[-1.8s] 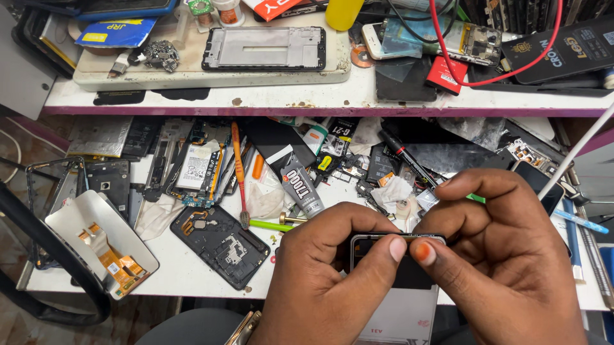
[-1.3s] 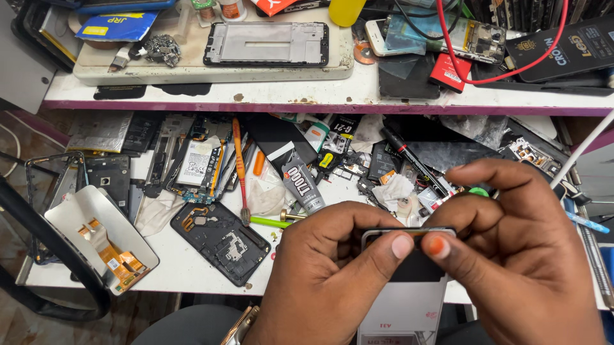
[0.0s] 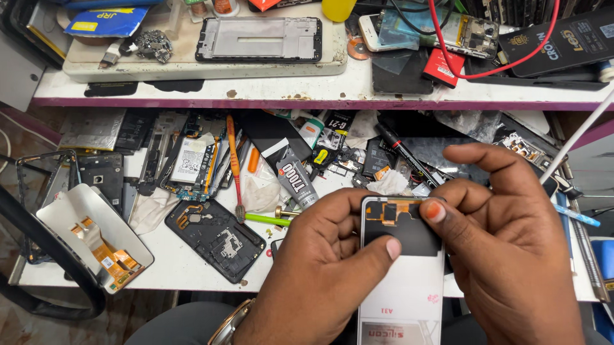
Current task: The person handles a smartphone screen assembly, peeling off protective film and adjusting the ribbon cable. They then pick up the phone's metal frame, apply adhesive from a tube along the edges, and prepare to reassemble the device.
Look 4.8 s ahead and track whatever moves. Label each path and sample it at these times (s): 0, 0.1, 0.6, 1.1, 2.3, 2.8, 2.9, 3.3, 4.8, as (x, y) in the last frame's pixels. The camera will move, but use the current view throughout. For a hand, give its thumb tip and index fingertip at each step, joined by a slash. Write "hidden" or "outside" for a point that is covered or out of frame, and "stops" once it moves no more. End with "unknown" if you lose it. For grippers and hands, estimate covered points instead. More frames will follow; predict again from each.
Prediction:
smartphone screen assembly: (402, 278) (393, 266) (331, 192) (333, 192) (327, 179) (321, 180) (318, 178) (329, 187) (549, 137)
clear protective film: hidden hidden (361, 211) (370, 209) (403, 260) hidden hidden hidden hidden
left hand: (393, 247)/(398, 211) (380, 230)/(378, 201) (283, 180)/(273, 171) (294, 185)/(286, 164) (296, 180)/(278, 161) (278, 176)/(267, 158) (275, 173)/(262, 153) (276, 174)/(275, 154) (284, 310)/(269, 229)
right hand: (438, 207)/(450, 156) (437, 207)/(438, 160) (415, 223)/(418, 192) (418, 207)/(420, 193) (449, 226)/(454, 202) (579, 232)/(586, 206) (591, 234)/(603, 203) (558, 231)/(594, 189) (598, 184)/(572, 157)

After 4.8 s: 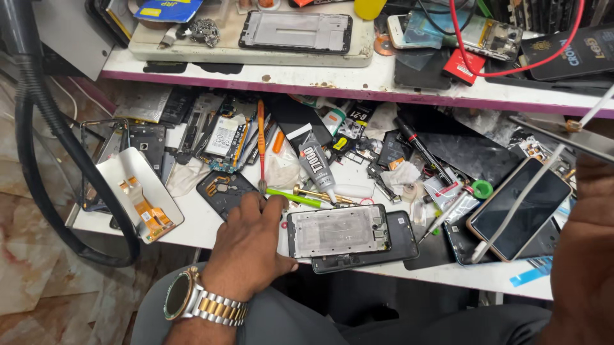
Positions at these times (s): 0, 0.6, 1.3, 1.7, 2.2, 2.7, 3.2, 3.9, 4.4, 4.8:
smartphone screen assembly: (571, 137) (575, 137) (595, 150) (551, 179) (504, 150) (482, 156) (528, 171) (504, 158) (503, 155) (499, 157)
metal phone frame: (339, 231) (341, 222) (350, 177) (310, 138) (278, 145) (322, 152) (353, 157) (343, 168) (388, 195) (387, 197)
left hand: (292, 271)/(285, 198) (295, 258)/(293, 190) (327, 193)/(299, 133) (242, 64)/(301, 67) (219, 106)/(289, 106) (284, 114)/(342, 109) (321, 121)/(369, 127) (299, 128)/(379, 125) (342, 170)/(423, 178) (349, 173)/(420, 179)
right hand: outside/(593, 158) outside outside (594, 197)/(587, 182) (522, 170)/(508, 149) (485, 182)/(461, 166) (534, 164)/(486, 165) (483, 170)/(456, 151) (495, 168)/(466, 180) (485, 173)/(459, 179)

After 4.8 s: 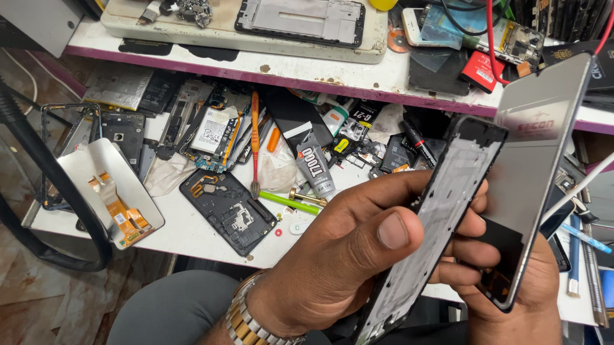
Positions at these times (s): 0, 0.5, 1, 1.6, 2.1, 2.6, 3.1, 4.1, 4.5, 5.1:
smartphone screen assembly: (530, 177) (513, 183) (509, 178) (459, 184) (440, 199) (437, 199) (421, 203) (364, 171) (360, 167) (360, 169)
metal phone frame: (432, 230) (419, 229) (399, 205) (399, 199) (403, 209) (406, 207) (403, 209) (355, 176) stops
left hand: (399, 206)/(458, 204) (396, 199)/(452, 206) (358, 167)/(441, 182) (390, 172)/(405, 145) (394, 175)/(412, 153) (406, 173)/(407, 150) (410, 180)/(413, 147) (336, 144)/(350, 125) (329, 147)/(333, 121) (336, 149)/(334, 120)
right hand: (512, 193)/(482, 198) (488, 199)/(465, 191) (489, 197)/(467, 172) (461, 201)/(438, 173) (445, 202)/(418, 176) (444, 197)/(419, 174) (440, 201)/(421, 176) (425, 248)/(432, 168) (418, 247)/(435, 168) (415, 244)/(433, 167)

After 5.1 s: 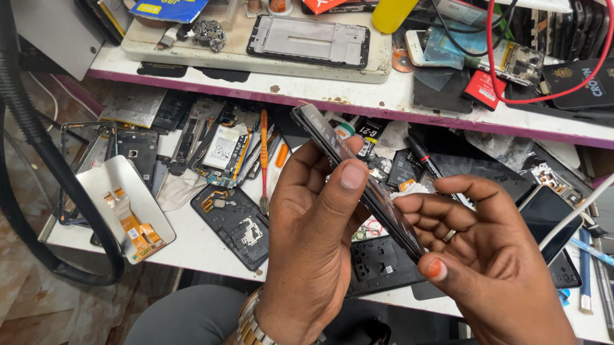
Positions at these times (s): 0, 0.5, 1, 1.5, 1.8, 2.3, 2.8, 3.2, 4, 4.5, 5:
smartphone screen assembly: (369, 186) (367, 182) (356, 178) (360, 180) (360, 181) (354, 179) (362, 180) (369, 184) hidden hidden hidden
metal phone frame: (362, 190) (360, 184) (354, 182) (358, 183) (358, 185) (353, 181) (361, 184) (367, 188) (379, 169) (388, 151) (336, 154)
left hand: (349, 169)/(345, 139) (337, 160)/(333, 152) (317, 153)/(331, 157) (326, 161)/(337, 160) (322, 161)/(334, 156) (333, 158)/(335, 152) (329, 160)/(350, 159) (335, 163)/(356, 161) (351, 172)/(335, 161) (367, 180)/(333, 157) (318, 169)/(292, 154)
right hand: (424, 260)/(439, 184) (447, 217)/(419, 191) (422, 238)/(444, 210) (444, 232)/(453, 219) (438, 235)/(454, 220) (429, 235)/(445, 222) (434, 229)/(456, 211) (416, 227)/(460, 194) (439, 220)/(488, 181) (460, 216)/(502, 173) (470, 217)/(471, 171)

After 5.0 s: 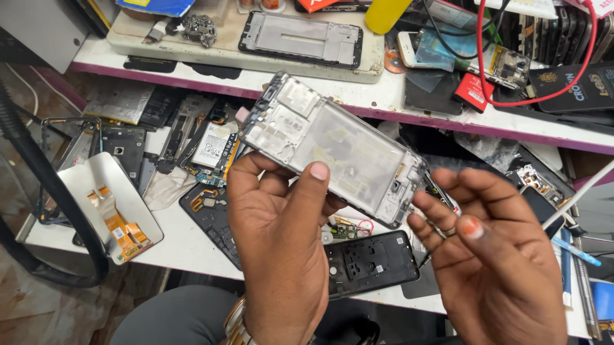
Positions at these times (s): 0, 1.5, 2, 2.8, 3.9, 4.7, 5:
metal phone frame: (332, 151) (352, 169) (355, 174) (375, 173) (378, 172) (312, 147) (255, 130)
left hand: (314, 166)/(287, 151) (347, 180)/(309, 138) (332, 175)/(320, 149) (357, 189)/(334, 151) (369, 202)/(345, 156) (285, 163)/(266, 130) (225, 146)/(219, 136)
right hand: (465, 216)/(466, 170) (427, 210)/(435, 197) (399, 236)/(442, 206) (441, 230)/(461, 171) (443, 229)/(480, 169) (499, 209)/(508, 173) (471, 197)/(474, 186)

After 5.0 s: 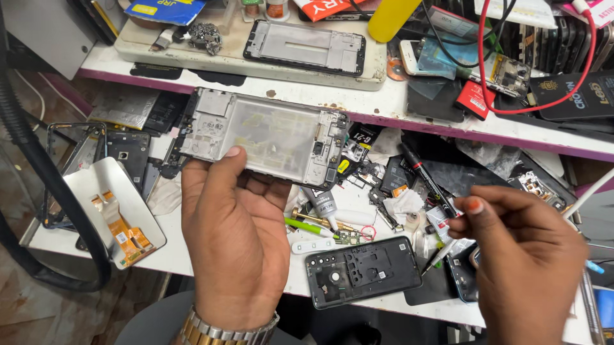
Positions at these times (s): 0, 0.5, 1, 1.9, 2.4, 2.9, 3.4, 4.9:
metal phone frame: (263, 137) (263, 140) (269, 139) (166, 129) (211, 125) (378, 226) (377, 208) (435, 262)
left hand: (234, 152)/(229, 143) (249, 149)/(236, 140) (254, 149)/(248, 133) (150, 141)/(137, 116) (188, 134)/(193, 116) (356, 217)/(366, 199) (357, 207)/(362, 190) (414, 260)/(421, 232)
right hand: (471, 204)/(475, 193) (352, 237)/(353, 224) (409, 226)/(403, 210) (376, 212)/(385, 195) (340, 141)/(352, 141) (425, 262)/(429, 225) (413, 239)/(404, 230) (411, 263)/(386, 251)

